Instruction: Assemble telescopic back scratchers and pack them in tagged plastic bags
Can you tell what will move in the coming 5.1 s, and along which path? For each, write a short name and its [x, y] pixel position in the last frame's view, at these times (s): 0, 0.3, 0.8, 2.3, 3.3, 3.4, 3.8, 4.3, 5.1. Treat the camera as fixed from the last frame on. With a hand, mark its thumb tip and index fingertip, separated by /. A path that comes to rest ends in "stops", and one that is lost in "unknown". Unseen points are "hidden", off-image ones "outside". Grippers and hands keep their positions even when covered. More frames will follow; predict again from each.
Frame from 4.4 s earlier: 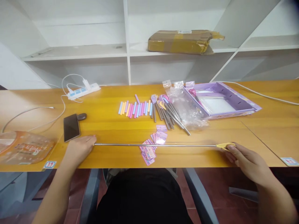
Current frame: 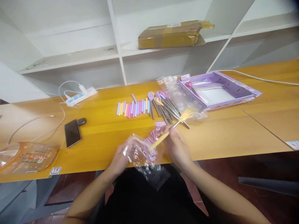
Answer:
yellow telescopic back scratcher: [172, 129] [162, 131] [161, 134] [153, 139] [138, 145] [138, 142] [134, 144] [130, 140] [130, 142]
clear plastic bag: [146, 161] [134, 143] [139, 153] [98, 143] [101, 139] [101, 139] [110, 140] [114, 138] [123, 132]
left hand: [135, 142]/[140, 149] [123, 137]/[128, 140] [128, 146]/[139, 148] [126, 139]/[125, 138] [131, 142]/[133, 141] [126, 139]/[128, 139] [137, 145]/[139, 144] [128, 138]/[132, 138] [142, 150]/[146, 153]
right hand: [171, 128]/[165, 135] [162, 134]/[158, 137] [151, 143]/[152, 142] [155, 141]/[151, 139] [148, 149]/[146, 141] [151, 146]/[148, 145] [148, 149]/[144, 148] [156, 145]/[153, 145] [147, 164]/[140, 148]

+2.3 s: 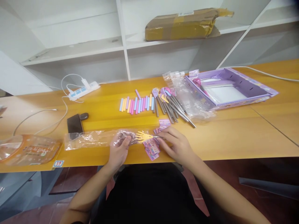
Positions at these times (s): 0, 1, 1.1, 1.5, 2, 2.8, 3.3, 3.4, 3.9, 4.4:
yellow telescopic back scratcher: [156, 137] [141, 142] [141, 139] [137, 142] [133, 138] [133, 139] [133, 139] [133, 138] [133, 132] [133, 128]
clear plastic bag: [100, 139] [104, 135] [104, 135] [112, 136] [117, 134] [126, 129] [128, 130] [128, 130] [133, 133] [134, 131]
left hand: [130, 136]/[128, 135] [134, 139]/[136, 139] [129, 136]/[131, 136] [140, 142]/[142, 141] [131, 135]/[135, 136] [145, 148]/[149, 151] [145, 147]/[149, 152] [146, 148]/[149, 153] [147, 150]/[152, 150] [143, 144]/[147, 142]
right hand: [159, 139]/[155, 137] [152, 148]/[149, 139] [155, 144]/[152, 143] [152, 147]/[147, 146] [160, 143]/[158, 144] [150, 162]/[144, 146] [149, 166]/[143, 148] [148, 164]/[143, 146] [151, 153]/[146, 144] [149, 161]/[145, 159]

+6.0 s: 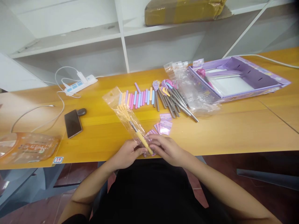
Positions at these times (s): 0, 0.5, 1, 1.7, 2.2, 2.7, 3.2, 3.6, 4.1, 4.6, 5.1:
yellow telescopic back scratcher: [136, 131] [152, 159] [146, 164] [146, 164] [146, 165] [146, 165] [148, 166] [147, 166] [148, 160] stops
clear plastic bag: [131, 122] [152, 160] [146, 163] [146, 163] [146, 163] [146, 163] [148, 164] [147, 164] [148, 159] stops
pink printed tag card: hidden hidden hidden [155, 133] [158, 127] [152, 134] [154, 116] [155, 118] [154, 119] [153, 118] [152, 121]
left hand: [149, 150]/[150, 153] [149, 158]/[149, 160] [139, 138]/[131, 136] [141, 138]/[137, 129] [140, 139]/[135, 124] [141, 140]/[143, 129] [147, 135]/[150, 129] [147, 124]/[150, 122] [149, 126]/[151, 119] [146, 125]/[151, 121] [146, 126]/[151, 124]
right hand: [152, 146]/[146, 141] [149, 153]/[152, 156] [154, 142]/[154, 146] [152, 138]/[151, 130] [157, 134]/[159, 133] [159, 142]/[152, 143] [157, 115]/[154, 116] [159, 119]/[152, 114] [158, 117]/[150, 111] [161, 116]/[154, 109] [155, 120]/[155, 114]

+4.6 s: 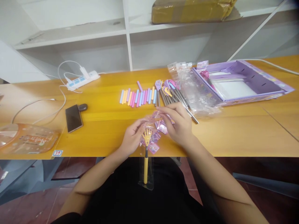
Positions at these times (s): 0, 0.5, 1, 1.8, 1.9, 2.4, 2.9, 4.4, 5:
pink printed tag card: [155, 116] [153, 119] [151, 119] [151, 119] [150, 119] [151, 118] [152, 118] [148, 121] [149, 123]
left hand: [147, 123]/[152, 119] [147, 124]/[151, 122] [147, 124]/[151, 124] [146, 124]/[150, 126] [146, 124]/[150, 125] [146, 125]/[151, 125] [145, 124]/[150, 123] [145, 123]/[150, 122] [144, 124]/[146, 118]
right hand: [162, 115]/[156, 107] [156, 118]/[156, 112] [156, 120]/[153, 115] [156, 121]/[150, 115] [157, 120]/[150, 115] [154, 121]/[152, 117] [155, 120]/[156, 117] [152, 126]/[149, 123] [156, 121]/[155, 121]

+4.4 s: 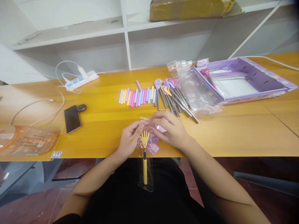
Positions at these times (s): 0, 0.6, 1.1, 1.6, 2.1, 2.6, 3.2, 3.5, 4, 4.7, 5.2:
yellow telescopic back scratcher: [145, 157] [144, 156] [147, 153] [147, 153] [147, 156] [145, 158] [149, 158] [137, 139] [251, 54] [225, 71] [224, 72]
clear plastic bag: [145, 157] [144, 156] [147, 152] [147, 152] [147, 154] [145, 156] [149, 155] [136, 139] [252, 51] [225, 70] [224, 71]
pink printed tag card: [147, 121] [148, 124] [150, 123] [150, 123] [147, 123] [146, 126] [150, 124] [115, 107] [268, 5] [218, 47] [217, 48]
left hand: [144, 124]/[149, 122] [143, 125]/[145, 118] [149, 132]/[152, 121] [149, 134]/[148, 119] [145, 132]/[143, 120] [141, 126]/[144, 127] [150, 146]/[151, 134] [130, 124]/[126, 119] [136, 125]/[137, 121] [138, 131]/[141, 123] [138, 132]/[142, 125]
right hand: [151, 127]/[148, 124] [155, 121]/[154, 122] [158, 119]/[157, 119] [159, 120]/[157, 120] [151, 129]/[148, 129] [148, 130]/[144, 116] [158, 133]/[147, 115] [140, 160]/[148, 155] [237, 67]/[232, 71] [222, 81]/[229, 81] [223, 81]/[228, 79]

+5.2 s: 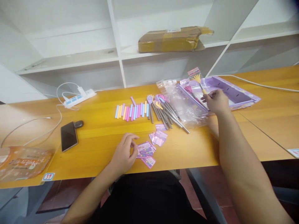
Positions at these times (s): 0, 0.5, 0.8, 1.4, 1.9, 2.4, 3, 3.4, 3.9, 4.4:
yellow telescopic back scratcher: [203, 90] [199, 94] [205, 91] [198, 97] stops
clear plastic bag: [203, 89] [198, 93] [204, 90] [197, 96] stops
pink printed tag card: [194, 72] [184, 80] [190, 72] [185, 82] stops
light blue handle sleeve: [117, 111] [117, 111] [117, 111] [117, 111] [117, 111] [117, 112] [114, 110] [112, 107] [114, 107] [132, 118]
blue-headed metal scratcher rod: hidden hidden hidden hidden hidden [172, 112] [170, 110] [170, 109] [170, 108] [173, 94]
left hand: [135, 146]/[139, 139] [135, 145]/[139, 139] [135, 145]/[139, 140] [136, 146]/[140, 141] [130, 136]/[134, 133] [115, 110]/[113, 109] [113, 114]/[112, 109] [111, 112]/[113, 111] [113, 110]/[115, 110] [130, 121]/[133, 120]
right hand: [204, 96]/[208, 95] [200, 100]/[203, 102] [202, 98]/[204, 98] [200, 100]/[203, 100] [213, 85]/[207, 85] [166, 102]/[170, 106] [168, 106]/[170, 108] [167, 108]/[171, 109] [169, 106]/[170, 107] [172, 94]/[170, 98]

